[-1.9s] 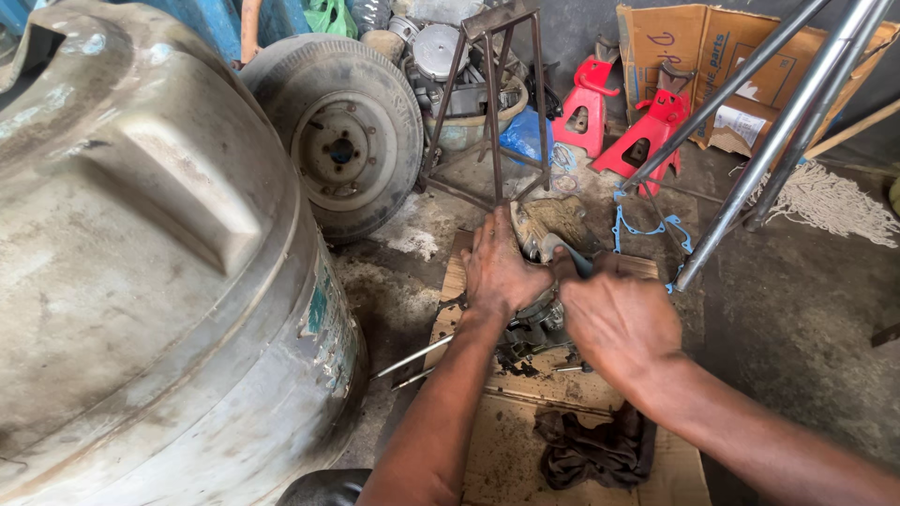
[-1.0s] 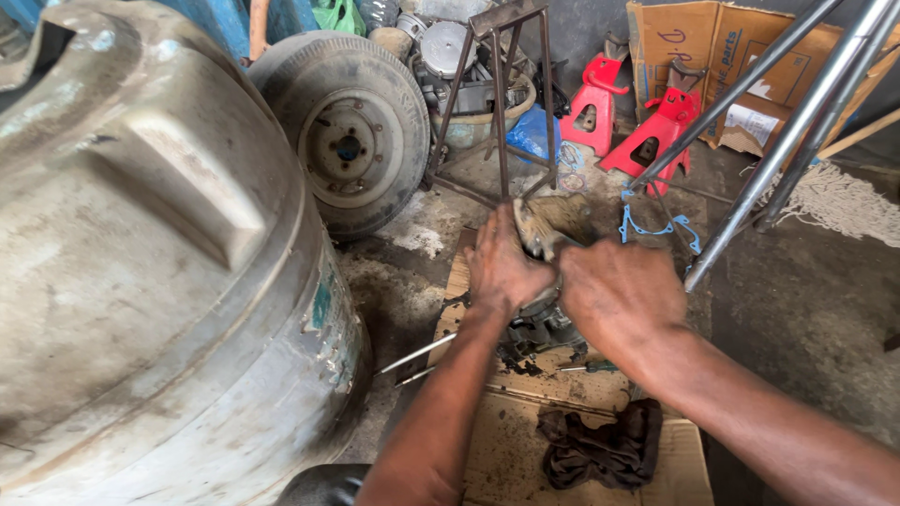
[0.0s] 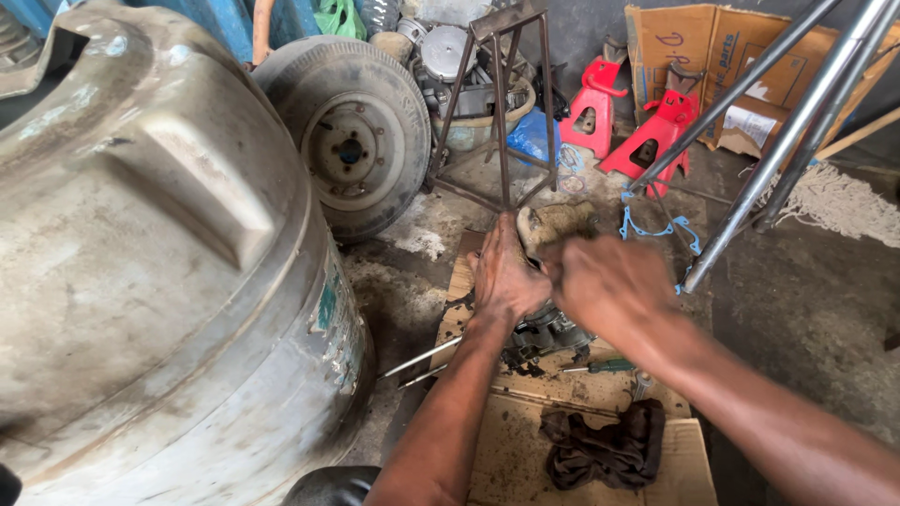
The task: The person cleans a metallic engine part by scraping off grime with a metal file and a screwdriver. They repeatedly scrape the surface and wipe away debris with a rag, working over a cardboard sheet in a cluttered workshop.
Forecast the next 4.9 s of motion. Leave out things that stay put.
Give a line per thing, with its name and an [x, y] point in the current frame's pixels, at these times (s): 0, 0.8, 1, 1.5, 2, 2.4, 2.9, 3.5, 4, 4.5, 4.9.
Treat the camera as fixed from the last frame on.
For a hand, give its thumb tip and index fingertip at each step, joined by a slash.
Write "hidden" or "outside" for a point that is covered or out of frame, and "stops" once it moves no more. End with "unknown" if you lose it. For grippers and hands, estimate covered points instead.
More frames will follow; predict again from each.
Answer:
flat metal file blade: hidden [538, 255] [567, 255] [571, 257] [558, 259] [553, 250] hidden hidden hidden hidden hidden
left hand: [554, 266]/[502, 204] [554, 267]/[498, 206] [554, 261]/[498, 209] [553, 265]/[503, 216] [544, 261]/[502, 211] [541, 256]/[505, 211] [547, 254]/[502, 207] [562, 256]/[508, 206] [572, 279]/[499, 211] stops
right hand: [585, 270]/[573, 268] [595, 275]/[593, 283] [563, 278]/[555, 251] [557, 274]/[551, 239] [571, 294]/[572, 298] [568, 286]/[569, 297] [551, 259]/[545, 243] [566, 250]/[571, 250] [580, 255]/[580, 244] [589, 249]/[573, 238] [590, 252]/[577, 241]

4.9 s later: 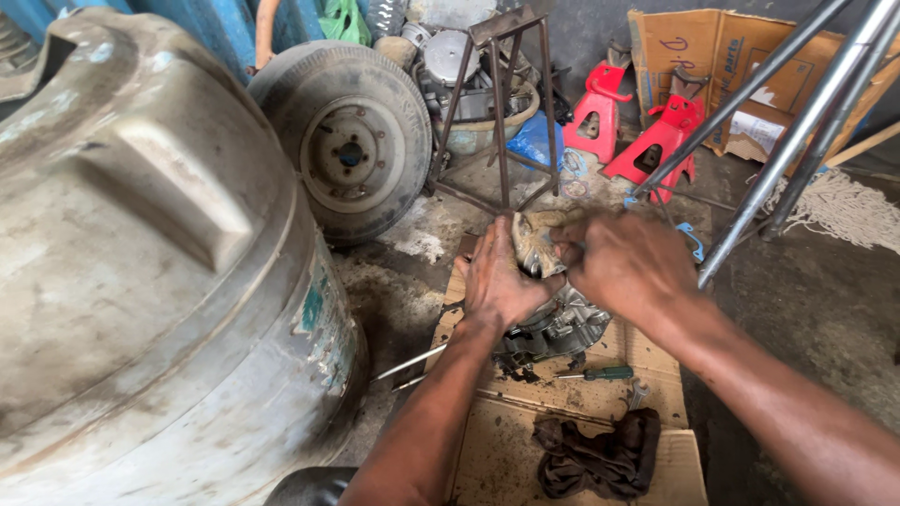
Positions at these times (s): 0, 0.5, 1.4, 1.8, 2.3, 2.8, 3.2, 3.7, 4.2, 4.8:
flat metal file blade: hidden hidden hidden hidden hidden hidden [545, 237] [547, 256] [560, 234] [549, 227]
left hand: [566, 281]/[496, 211] [563, 286]/[500, 218] [561, 291]/[497, 218] [550, 293]/[500, 219] [554, 295]/[502, 221] [556, 286]/[505, 223] [564, 294]/[496, 222] [564, 288]/[492, 217] [560, 295]/[500, 221] [565, 296]/[498, 216]
right hand: [582, 256]/[570, 244] [583, 257]/[595, 262] [597, 250]/[562, 229] [587, 272]/[596, 285] [583, 266]/[586, 275] [580, 272]/[567, 256] [561, 238]/[555, 233] [557, 265]/[551, 261] [549, 239]/[553, 242] [543, 236]/[546, 233]

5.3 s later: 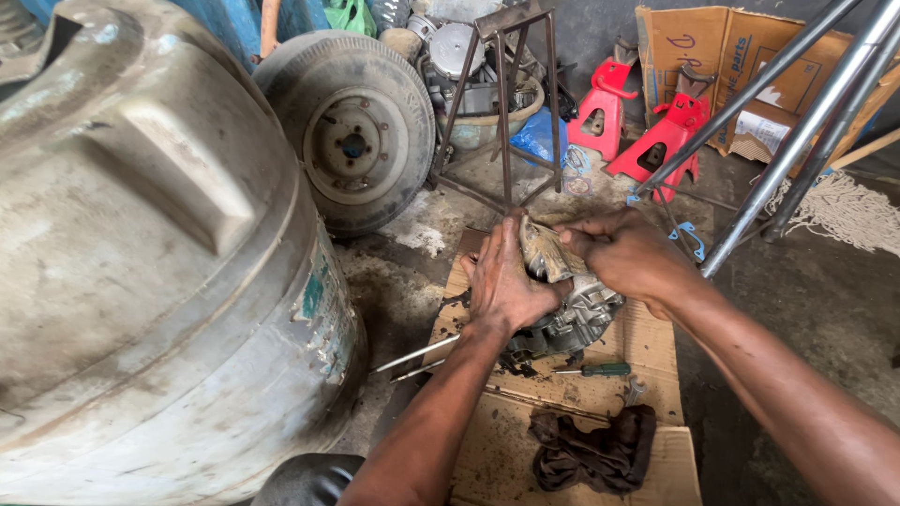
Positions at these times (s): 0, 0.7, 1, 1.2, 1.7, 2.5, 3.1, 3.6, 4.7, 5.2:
flat metal file blade: [565, 235] [578, 248] [631, 212] [607, 251] [606, 243] [589, 256] [604, 256] [596, 265] hidden hidden
left hand: [570, 290]/[516, 215] [573, 282]/[521, 206] [571, 288]/[506, 211] [569, 287]/[501, 213] [568, 287]/[506, 211] [568, 291]/[511, 212] [569, 286]/[515, 215] [574, 282]/[508, 208] [576, 274]/[511, 208] [578, 274]/[506, 210]
right hand: [559, 238]/[556, 238] [564, 250]/[565, 242] [615, 222]/[612, 208] [571, 261]/[563, 254] [588, 252]/[566, 248] [603, 262]/[577, 257] [608, 266]/[594, 255] [608, 277]/[607, 274] [586, 270]/[605, 278] [587, 285]/[607, 288]

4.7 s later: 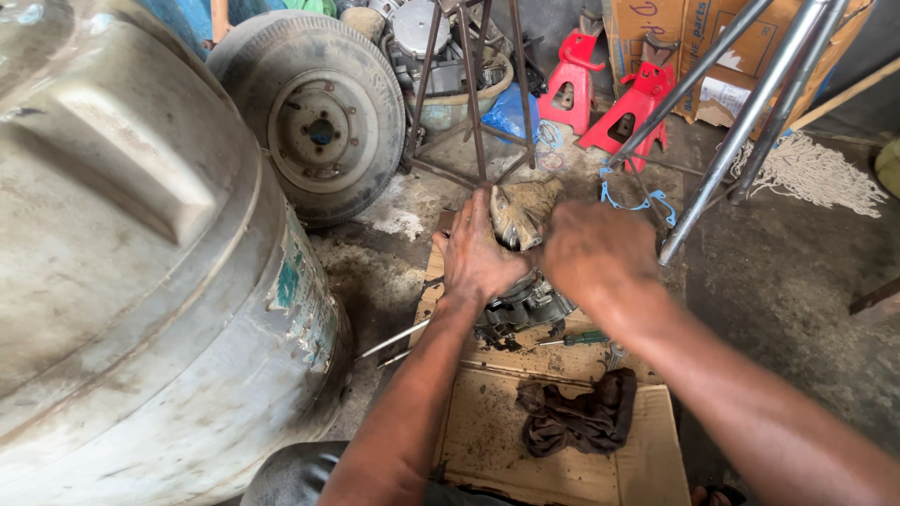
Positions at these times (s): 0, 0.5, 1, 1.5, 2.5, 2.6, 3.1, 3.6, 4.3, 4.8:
flat metal file blade: hidden hidden hidden [569, 239] [568, 234] [568, 239] [562, 230] [562, 233] [564, 235] [558, 223]
right hand: [556, 242]/[575, 250] [558, 257]/[577, 259] [554, 237]/[551, 234] [554, 237]/[544, 226] [561, 244]/[553, 236] [563, 249]/[563, 247] [562, 234]/[560, 236] [563, 240]/[576, 256] [556, 245]/[561, 243] [548, 230]/[544, 222]

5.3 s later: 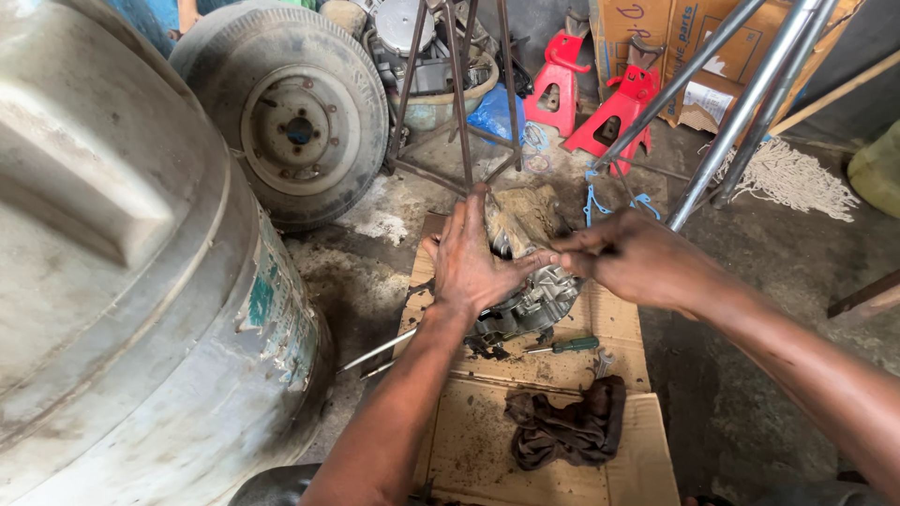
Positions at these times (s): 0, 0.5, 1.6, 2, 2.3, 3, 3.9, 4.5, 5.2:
flat metal file blade: [558, 250] [555, 239] [554, 239] [544, 226] [556, 239] [560, 249] [548, 247] [554, 243] [627, 222]
left hand: [560, 266]/[475, 179] [555, 262]/[479, 184] [554, 267]/[480, 185] [551, 267]/[480, 184] [546, 270]/[477, 186] [541, 271]/[479, 186] [529, 270]/[468, 191] [533, 275]/[473, 190] [530, 284]/[476, 208]
right hand: [556, 264]/[551, 253] [554, 249]/[543, 241] [554, 240]/[555, 244] [542, 230]/[541, 232] [555, 243]/[551, 240] [558, 250]/[549, 244] [571, 267]/[557, 255] [566, 260]/[559, 250] [617, 206]/[616, 184]

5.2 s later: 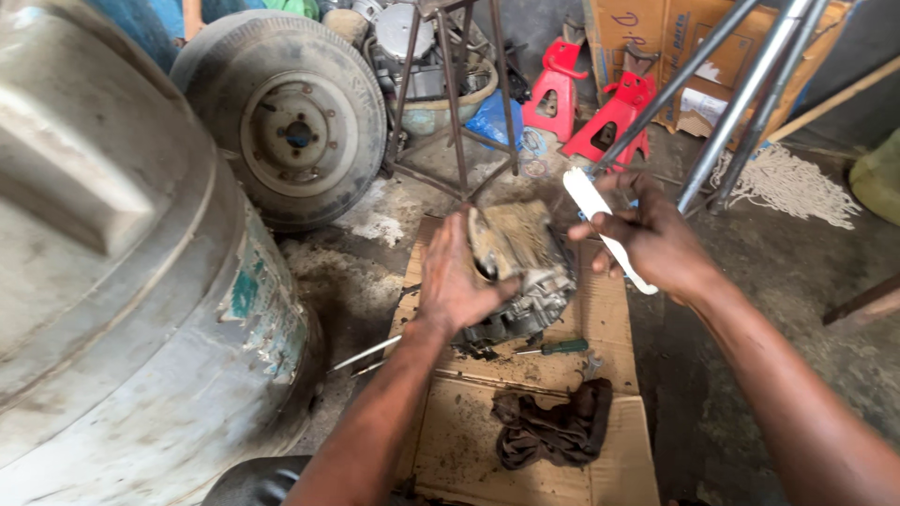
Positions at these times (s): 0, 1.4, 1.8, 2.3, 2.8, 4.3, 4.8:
flat metal file blade: [609, 231] [501, 126] [491, 162] [519, 142] [493, 207] [509, 157] [519, 162]
right hand: [599, 214]/[601, 193] [489, 172]/[491, 172] [488, 211]/[492, 211] [500, 186]/[509, 188] [502, 249]/[509, 247] [496, 198]/[502, 198] [504, 202]/[517, 204]

